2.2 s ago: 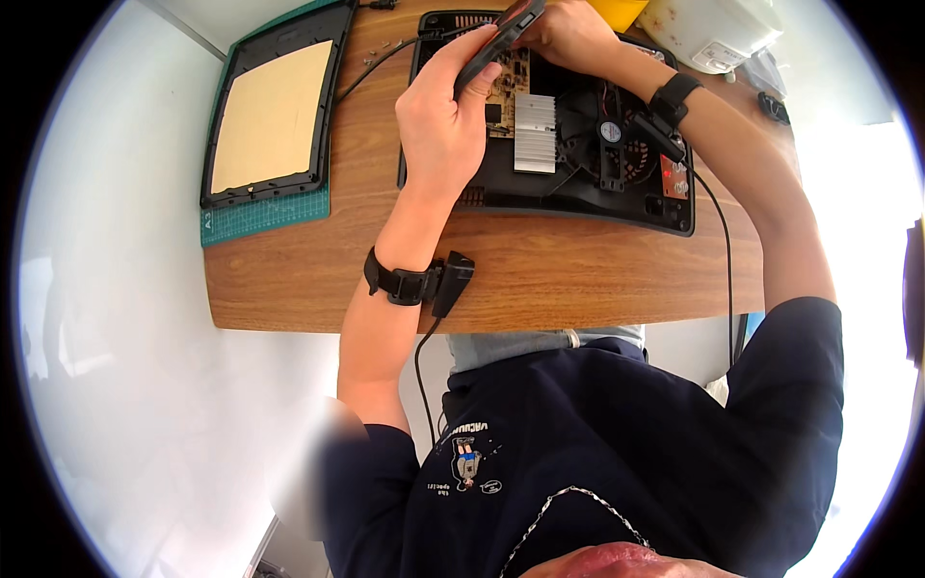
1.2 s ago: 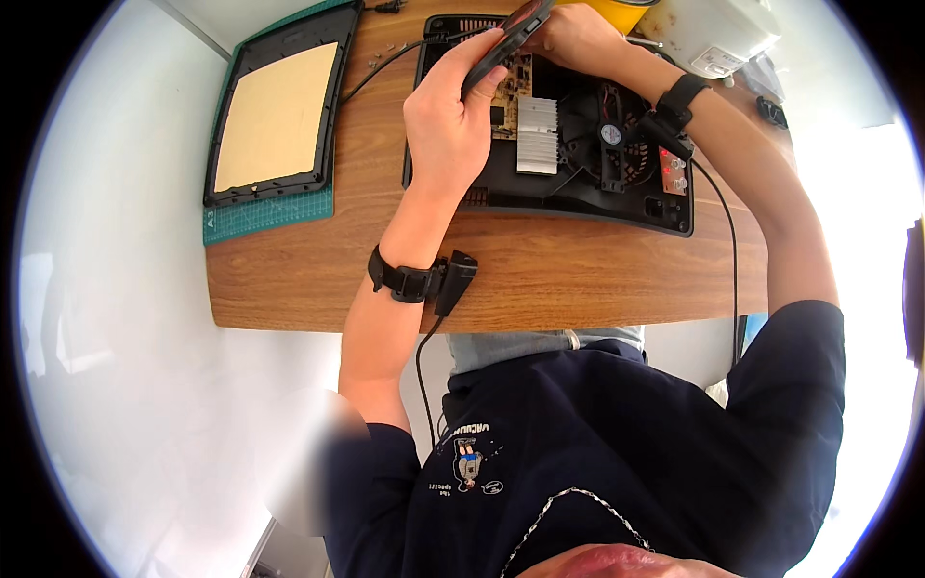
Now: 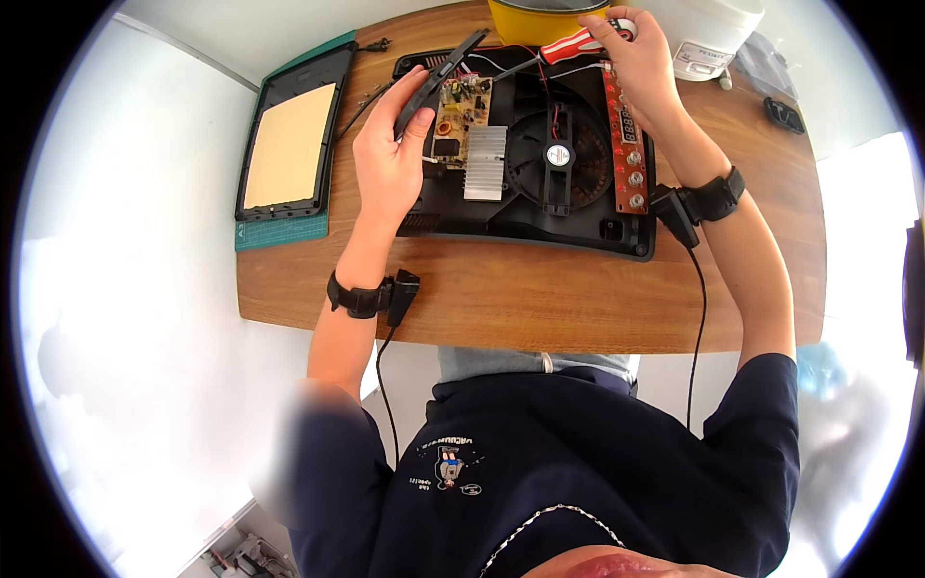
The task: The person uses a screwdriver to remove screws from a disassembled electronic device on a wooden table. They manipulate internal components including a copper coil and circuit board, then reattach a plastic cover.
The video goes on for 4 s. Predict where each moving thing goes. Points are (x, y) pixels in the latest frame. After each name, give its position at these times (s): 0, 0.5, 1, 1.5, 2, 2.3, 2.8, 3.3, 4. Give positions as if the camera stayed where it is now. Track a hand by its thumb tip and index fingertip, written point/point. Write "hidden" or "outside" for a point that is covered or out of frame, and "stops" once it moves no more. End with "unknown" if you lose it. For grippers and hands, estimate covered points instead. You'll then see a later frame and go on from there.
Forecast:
copper induction coil on black plastic frame: (439, 78) (434, 78) (433, 81) (422, 98) (419, 105) stops
stars-and-stripes screwdriver: (564, 49) (543, 51) (538, 73) (542, 66) (538, 68) (527, 64) (526, 58) (533, 60) (542, 61)
left hand: (433, 104)/(418, 75) (430, 109)/(410, 83) (432, 111)/(414, 85) (423, 113)/(406, 94) (434, 109)/(414, 85) (432, 114)/(412, 93) (437, 110)/(420, 82) (438, 109)/(421, 83) (423, 118)/(406, 98)
right hand: (589, 17)/(602, 17) (565, 26)/(582, 18) (565, 75)/(565, 52) (578, 68)/(575, 44) (571, 68)/(566, 46) (559, 64)/(555, 44) (554, 47)/(549, 28) (543, 41)/(544, 26) (570, 47)/(567, 40)

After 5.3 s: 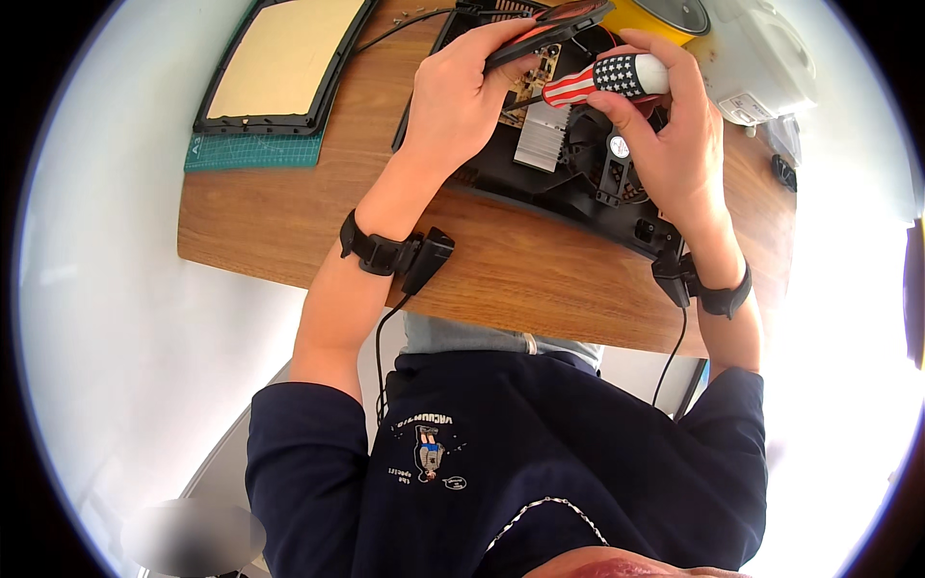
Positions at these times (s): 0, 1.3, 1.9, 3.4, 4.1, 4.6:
copper induction coil on black plastic frame: (552, 29) (513, 31) (483, 48) (534, 20) (535, 19) (524, 23)
stars-and-stripes screwdriver: (577, 87) (528, 82) (521, 76) (540, 89) (552, 90) (548, 88)
left hand: (533, 57)/(531, 24) (516, 38)/(518, 9) (515, 52)/(520, 35) (514, 43)/(516, 15) (522, 48)/(514, 18) (509, 46)/(513, 17)
right hand: (595, 91)/(621, 36) (522, 47)/(588, 30) (538, 73)/(560, 54) (562, 99)/(567, 40) (553, 94)/(555, 37) (573, 107)/(578, 44)

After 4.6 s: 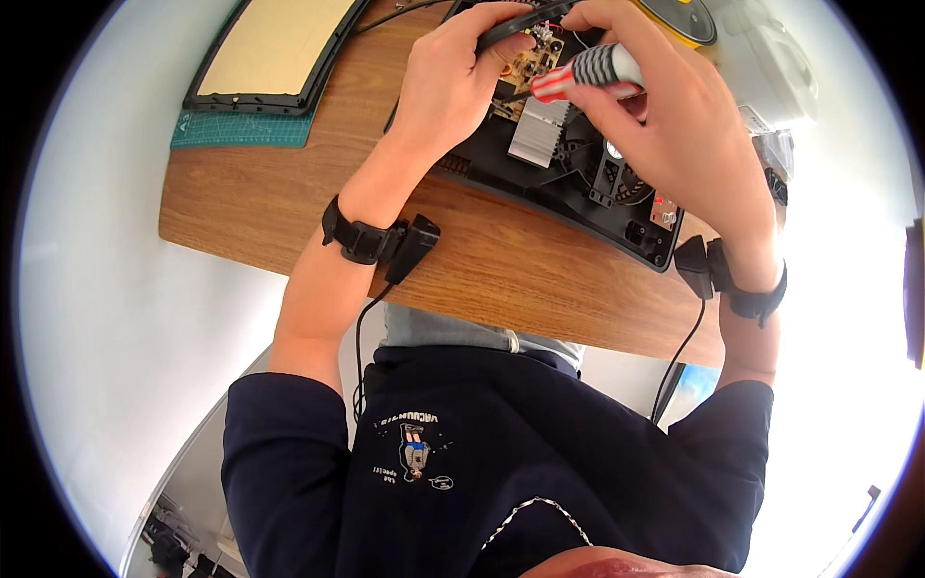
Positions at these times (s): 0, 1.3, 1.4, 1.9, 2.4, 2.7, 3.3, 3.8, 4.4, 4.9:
copper induction coil on black plastic frame: (536, 16) (532, 19) (532, 20) (523, 19) (521, 18) (516, 26) (518, 25) (555, 18) stops
stars-and-stripes screwdriver: (558, 81) (574, 79) (586, 76) (745, 166) (709, 168) stops
left hand: (519, 38)/(526, 9) (524, 35)/(528, 6) (528, 35)/(529, 6) (518, 40)/(506, 11) (526, 37)/(512, 11) (522, 39)/(522, 13) (529, 31)/(526, 8) (536, 37)/(534, 8) (538, 35)/(536, 5) (536, 47)/(533, 18)
right hand: (582, 102)/(593, 40) (602, 75)/(613, 21) (628, 70)/(646, 20) (757, 192)/(760, 189) (706, 190)/(720, 195) (706, 186)/(719, 188) (569, 115)/(566, 109) (530, 104)/(529, 101) (525, 103)/(522, 98) (651, 95)/(639, 90)

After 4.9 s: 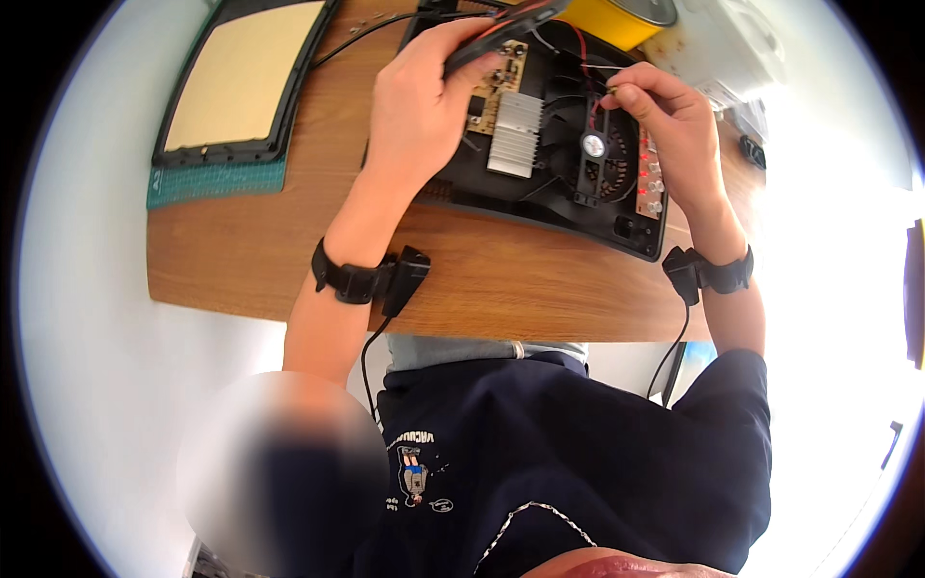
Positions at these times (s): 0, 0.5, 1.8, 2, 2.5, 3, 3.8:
copper induction coil on black plastic frame: (509, 27) (497, 19) (483, 35) (476, 28) (494, 33) (492, 21) (462, 37)
stars-and-stripes screwdriver: (683, 147) (683, 147) (683, 147) (682, 147) (720, 137) (582, 74) (505, 63)
left hand: (496, 57)/(489, 27) (473, 53)/(459, 30) (486, 59)/(470, 31) (478, 57)/(462, 30) (490, 57)/(481, 27) (482, 53)/(471, 30) (461, 53)/(471, 19)
right hand: (618, 87)/(605, 82) (709, 148)/(708, 148) (697, 165)/(702, 153) (676, 173)/(688, 144) (730, 158)/(742, 143) (616, 76)/(667, 1) (516, 67)/outside

